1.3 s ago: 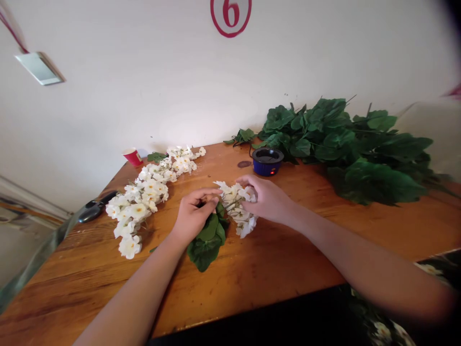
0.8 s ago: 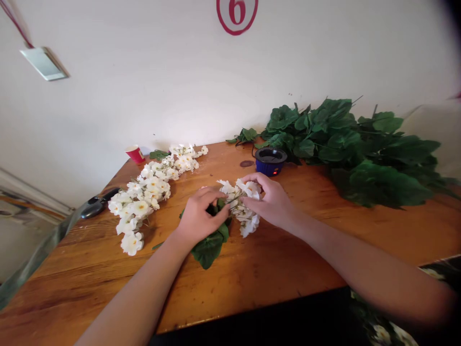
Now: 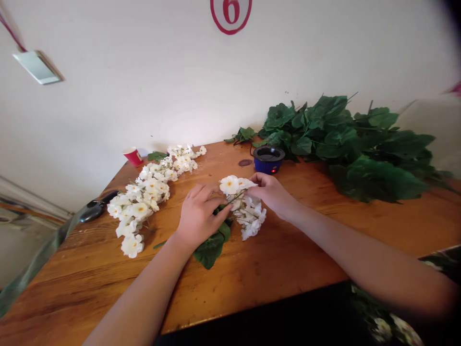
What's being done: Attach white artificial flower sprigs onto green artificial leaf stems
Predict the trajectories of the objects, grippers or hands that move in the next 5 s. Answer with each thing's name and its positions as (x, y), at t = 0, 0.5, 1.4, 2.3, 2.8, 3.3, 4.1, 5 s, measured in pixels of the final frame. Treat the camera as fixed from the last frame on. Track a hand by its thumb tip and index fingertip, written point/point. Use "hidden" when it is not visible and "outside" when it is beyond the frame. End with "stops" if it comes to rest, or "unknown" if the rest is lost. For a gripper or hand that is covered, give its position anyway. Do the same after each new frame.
green leaf stem with white flowers: (225, 218) (226, 220) (226, 226) (222, 223) (220, 221) (215, 220) (209, 223) (209, 222)
white flower sprig: hidden hidden hidden hidden (212, 169) (253, 197) (239, 212) (233, 188)
left hand: (229, 205)/(227, 204) (228, 209)/(228, 210) (233, 215)/(224, 216) (224, 213)/(216, 220) (223, 209)/(217, 212) (215, 202)/(218, 193) (223, 208)/(230, 201) (213, 196)/(212, 199)

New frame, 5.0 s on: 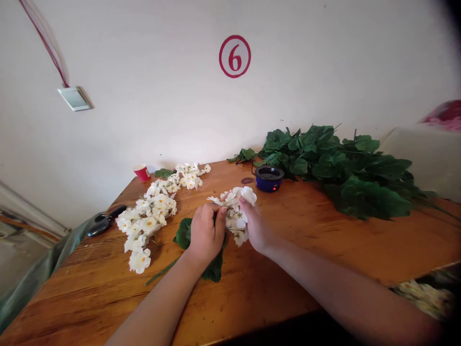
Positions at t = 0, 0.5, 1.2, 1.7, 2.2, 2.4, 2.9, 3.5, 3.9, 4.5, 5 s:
green leaf stem with white flowers: (219, 235) (219, 235) (215, 236) (214, 237) (213, 236) (212, 237) stops
white flower sprig: (242, 203) (245, 203) (241, 207) (242, 217) (237, 213) (234, 212) (236, 214) (232, 215) (232, 213) (234, 217) (230, 218)
left hand: (223, 210)/(222, 213) (223, 217)/(225, 207) (224, 220)/(226, 220) (226, 222)/(230, 210) (226, 215)/(222, 219) (222, 211)/(220, 218) (238, 222)/(222, 227) (239, 223)/(227, 220) (237, 220)/(220, 219) (234, 218)/(223, 222) (234, 218)/(220, 219)
right hand: (239, 195)/(231, 197) (244, 182)/(245, 193) (235, 194)/(233, 202) (233, 196)/(234, 202) (236, 194)/(231, 197) (230, 211)/(229, 190) (237, 196)/(236, 204) (230, 201)/(233, 209) (232, 198)/(236, 206) (231, 199)/(235, 211) (227, 205)/(234, 212)

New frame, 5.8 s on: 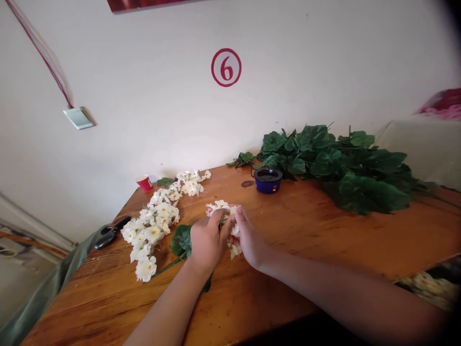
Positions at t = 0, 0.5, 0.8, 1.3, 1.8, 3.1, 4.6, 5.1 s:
white flower sprig: (232, 221) (242, 211) (275, 160) (264, 162) (265, 165) (242, 199) (243, 203) (243, 203)
left hand: (231, 217)/(227, 213) (234, 224)/(223, 209) (230, 218)/(225, 209) (228, 217)/(225, 211) (228, 217)/(225, 211) (227, 222)/(219, 220) stops
right hand: (238, 206)/(229, 217) (243, 195)/(247, 207) (267, 152)/(275, 160) (260, 161)/(263, 159) (261, 166)/(264, 163) (234, 195)/(242, 200) (235, 200)/(243, 205) (234, 200)/(244, 205)

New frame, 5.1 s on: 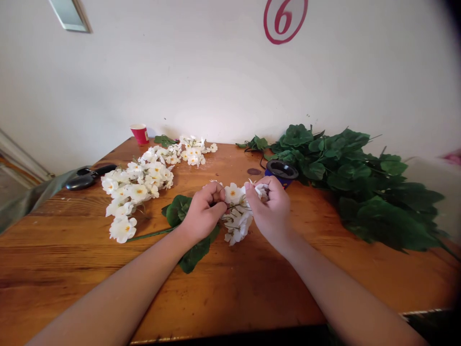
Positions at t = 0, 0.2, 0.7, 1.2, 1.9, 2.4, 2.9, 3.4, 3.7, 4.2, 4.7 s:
green leaf stem with white flowers: (212, 223) (212, 223) (212, 223) (212, 223) (213, 223) (212, 223) (212, 222) (211, 224) (210, 225) (209, 225) (220, 210)
white flower sprig: (258, 191) (259, 191) (259, 191) (259, 192) (257, 193) (256, 190) (256, 195) (252, 196) (250, 198) (247, 200) (260, 186)
left hand: (227, 206)/(223, 203) (227, 206)/(223, 203) (228, 206)/(222, 203) (228, 206)/(222, 202) (228, 206)/(222, 203) (231, 205)/(223, 203) (228, 206)/(222, 204) (227, 206)/(216, 207) (225, 207)/(214, 209) (223, 207)/(212, 210) (230, 201)/(229, 199)
right hand: (248, 185)/(257, 195) (249, 185)/(258, 194) (249, 186)/(258, 194) (250, 185)/(258, 194) (246, 189)/(254, 191) (245, 203)/(250, 185) (242, 199)/(251, 191) (240, 201)/(247, 194) (237, 203)/(246, 195) (236, 203)/(239, 196) (250, 191)/(258, 183)

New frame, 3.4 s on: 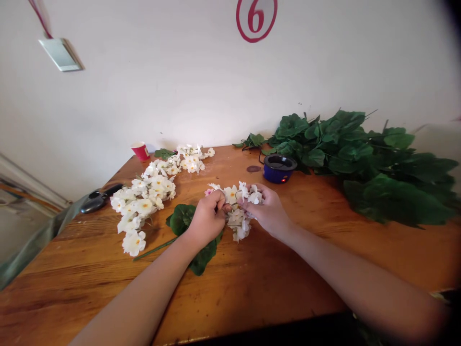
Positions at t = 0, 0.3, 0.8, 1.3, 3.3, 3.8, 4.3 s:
green leaf stem with white flowers: (213, 227) (212, 228) (212, 228) (219, 213) hidden hidden hidden
white flower sprig: (249, 194) (248, 196) (245, 199) (254, 183) hidden hidden hidden
left hand: (227, 207)/(216, 210) (225, 208)/(214, 212) (224, 208)/(212, 214) (229, 203)/(227, 200) (243, 220)/(248, 207) (242, 221)/(248, 216) (240, 221)/(242, 221)
right hand: (237, 201)/(244, 193) (235, 203)/(244, 194) (235, 203)/(238, 196) (245, 190)/(253, 181) unknown

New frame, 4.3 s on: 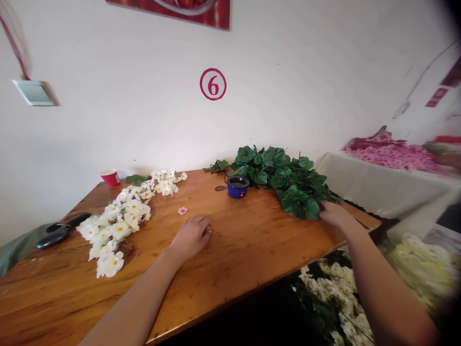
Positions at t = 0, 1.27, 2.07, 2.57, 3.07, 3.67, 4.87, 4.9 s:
green leaf stem: (317, 204) (357, 168) (211, 231) stops
bunch of white flower sprigs: hidden hidden (125, 211) (192, 203) (191, 213) (204, 203) (226, 203) (227, 204)
left hand: (209, 231)/(211, 231) (207, 228)/(210, 224) (134, 211)/(134, 213) (181, 197)/(181, 203) (183, 200)/(186, 205) (200, 211)/(200, 219) (224, 196)/(231, 190) (226, 195)/(232, 190)
right hand: (319, 209)/(317, 208) (322, 192)/(321, 191) (215, 212)/(225, 227) (198, 214)/(196, 192) (218, 192)/(215, 193) (207, 207)/(203, 208) (226, 189)/(220, 190) (227, 189)/(221, 190)

